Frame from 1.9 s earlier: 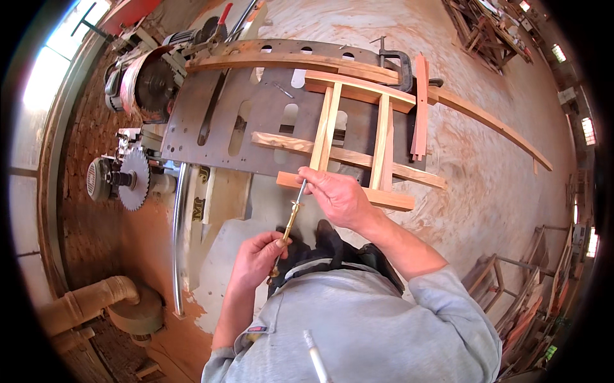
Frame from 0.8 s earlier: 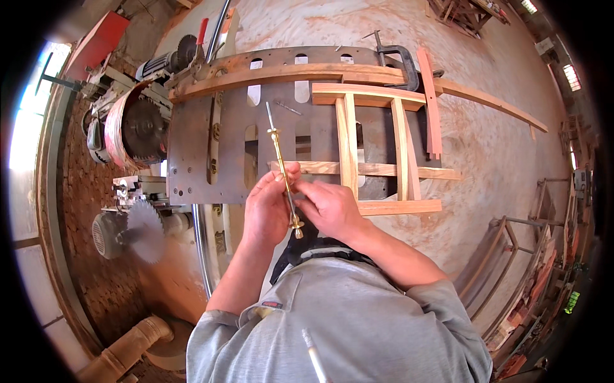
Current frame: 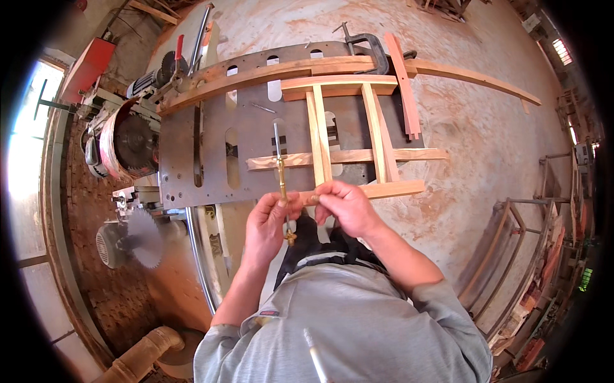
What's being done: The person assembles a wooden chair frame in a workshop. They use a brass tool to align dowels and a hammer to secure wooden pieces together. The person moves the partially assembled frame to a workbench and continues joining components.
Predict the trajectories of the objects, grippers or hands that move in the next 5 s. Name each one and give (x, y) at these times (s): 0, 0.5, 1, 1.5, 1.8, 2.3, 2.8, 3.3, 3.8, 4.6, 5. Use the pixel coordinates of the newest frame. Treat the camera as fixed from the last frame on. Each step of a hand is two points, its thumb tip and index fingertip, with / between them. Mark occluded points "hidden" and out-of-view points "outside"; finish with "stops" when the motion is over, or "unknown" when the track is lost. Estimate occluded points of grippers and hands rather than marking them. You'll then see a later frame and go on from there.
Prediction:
long brass and steel bolt: (283, 184) (307, 205) (315, 215) (312, 223) (311, 225) (312, 224) (319, 224) (324, 224) (330, 222) (338, 222) (349, 221)
small brass cap nut: (315, 198) (340, 175) (344, 183) (344, 192) (345, 198) (349, 198) (354, 198) (360, 199) (364, 198) (370, 196) (380, 191)
left hand: (282, 200)/(290, 196) (289, 232)/(293, 235) (292, 238)/(296, 242) (287, 242)/(291, 238) (287, 245)/(292, 237) (287, 241)/(291, 238) (292, 241)/(297, 236) (300, 241)/(303, 239) (305, 240)/(308, 237) (313, 238)/(317, 235) (326, 238)/(330, 236)
right hand: (321, 196)/(315, 196) (348, 172)/(339, 171) (349, 181)/(339, 179) (347, 193)/(339, 193) (344, 194)/(341, 195) (346, 196)/(344, 193) (353, 194)/(354, 205) (360, 196)/(356, 196) (364, 196)/(360, 195) (372, 194)/(365, 194) (372, 201)/(365, 201)

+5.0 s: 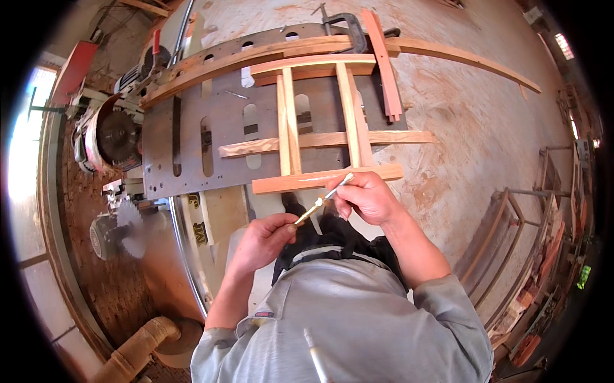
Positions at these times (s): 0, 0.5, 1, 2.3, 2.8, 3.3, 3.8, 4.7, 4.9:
long brass and steel bolt: (313, 209) (325, 202) (294, 175) (197, 129) stops
small brass cap nut: (348, 177) (361, 169) (337, 144) (220, 98) stops
crossed wooden chair leg frame: hidden hidden hidden (316, 123) (317, 123) (317, 121) (314, 110) (318, 123) (319, 123)
left hand: (292, 227)/(297, 224) (307, 223)/(309, 220) (278, 194)/(281, 190) (264, 149)/(266, 148) (297, 157)/(298, 165) (294, 166)/(289, 158) (282, 158)/(279, 147) (279, 180)/(274, 164) (278, 185)/(274, 176)
right hand: (339, 188)/(330, 187) (344, 181)/(339, 182) (347, 157)/(340, 160) (354, 141)/(370, 143) (351, 145)/(365, 149) (352, 152)/(369, 150) (354, 145)/(369, 137) (433, 108)/(468, 76) (378, 101)/(400, 55)

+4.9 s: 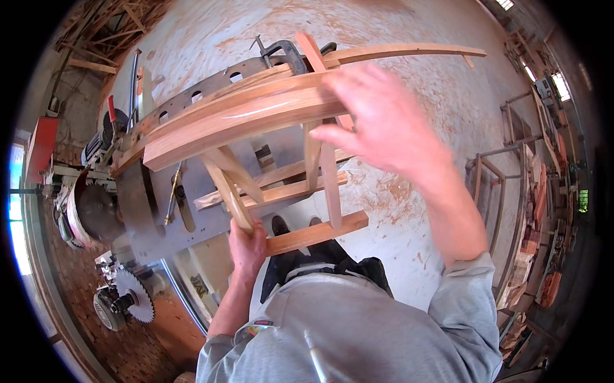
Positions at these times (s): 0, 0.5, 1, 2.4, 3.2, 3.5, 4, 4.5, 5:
crossed wooden chair leg frame: (280, 158) (268, 174) (273, 167) (263, 162) (278, 180) (281, 187) (293, 208) (308, 231) (332, 270)
left hand: (258, 225)/(252, 217) (258, 229)/(251, 225) (251, 220)/(246, 213) (247, 203)/(242, 197) (252, 220)/(250, 214) (254, 223)/(249, 217) (271, 246)/(265, 236) (272, 241)/(257, 226) (292, 258)/(282, 238)
right hand: (326, 133)/(335, 83) (321, 146)/(337, 111) (316, 148)/(336, 119) (315, 143)/(337, 112) (303, 173)/(313, 144) (306, 184)/(316, 160) (367, 238)/(376, 231) (377, 308)/(388, 299) (379, 325)/(400, 318)

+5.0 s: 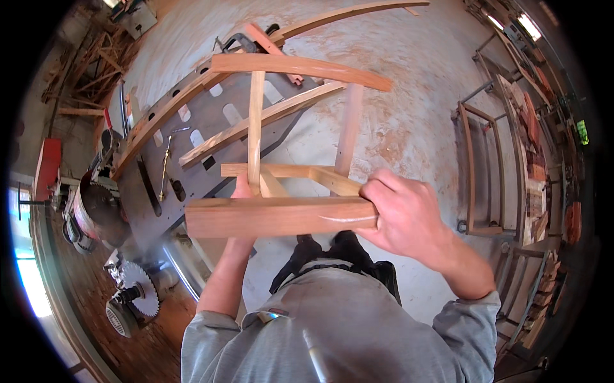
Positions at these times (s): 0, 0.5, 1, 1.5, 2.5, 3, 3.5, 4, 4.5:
crossed wooden chair leg frame: (296, 172) (379, 147) (425, 142) (426, 175) (410, 174) (396, 173) (410, 163) (441, 157) (460, 160)
left hand: (266, 186)/(254, 171) (322, 147)/(319, 144) (378, 125)/(370, 118) (398, 147)/(394, 145) (393, 161)/(390, 160) (375, 158)/(374, 157) (392, 145)/(394, 143) (423, 138)/(424, 137) (447, 136)/(448, 116)
right hand: (357, 216)/(376, 196) (439, 185)/(454, 168) (465, 177)/(473, 166) (454, 199)/(450, 198) (437, 202)/(437, 200) (421, 195)/(422, 196) (429, 188)/(431, 190) (452, 184)/(455, 184) (473, 186)/(473, 189)

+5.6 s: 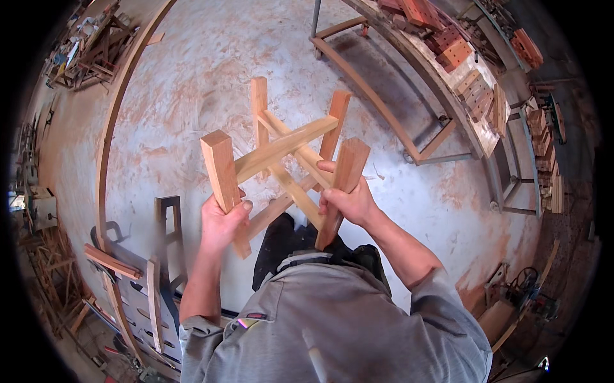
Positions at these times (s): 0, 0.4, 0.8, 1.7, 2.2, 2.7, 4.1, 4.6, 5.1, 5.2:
crossed wooden chair leg frame: (288, 163) (296, 148) (302, 145) (209, 91) (241, 19) outside outside outside outside outside
pair of curved reddish wooden slats: (111, 261) (111, 261) (111, 261) (111, 261) (111, 261) (111, 261) (84, 246) (67, 80) outside outside
left hand: (247, 203)/(240, 195) (247, 201)/(240, 194) (262, 218)/(254, 210) (200, 166)/(187, 149) (219, 50)/(214, 45) (217, 30)/(203, 27) (96, 237)/(99, 234) (66, 82)/(70, 88) (116, 12)/(120, 12) outside
right hand: (327, 195)/(320, 166) (337, 198)/(330, 163) (344, 166)/(323, 169) (248, 92)/(250, 100) (263, 21)/(269, 28) outside outside/(236, 4) outside outside outside

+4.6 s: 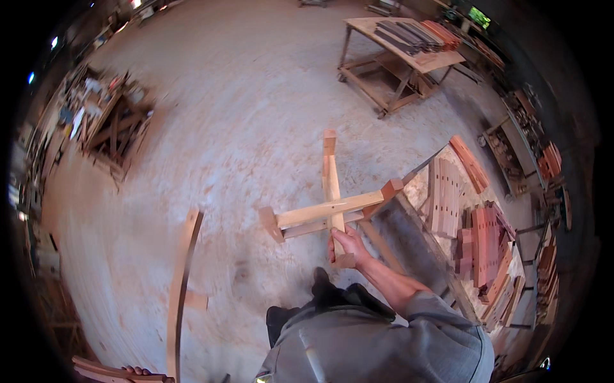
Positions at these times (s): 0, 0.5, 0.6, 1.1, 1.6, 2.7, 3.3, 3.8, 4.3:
crossed wooden chair leg frame: (332, 211) (344, 117) (346, 103) (332, 50) (317, 14) outside (366, 1) (383, 1) (402, 8)
pair of curved reddish wooden slats: (120, 373) (92, 154) (102, 123) (206, 18) outside outside outside outside outside
left hand: outside/(123, 368) (111, 192)/(117, 189) (127, 146)/(134, 146) (213, 25)/(208, 31) outside/(253, 3) outside outside outside outside
right hand: (333, 231)/(330, 232) (340, 131)/(338, 136) (342, 114)/(340, 119) (326, 54)/(324, 57) (321, 17)/(317, 19) outside outside/(359, 1) outside/(377, 1) (397, 6)/(396, 7)

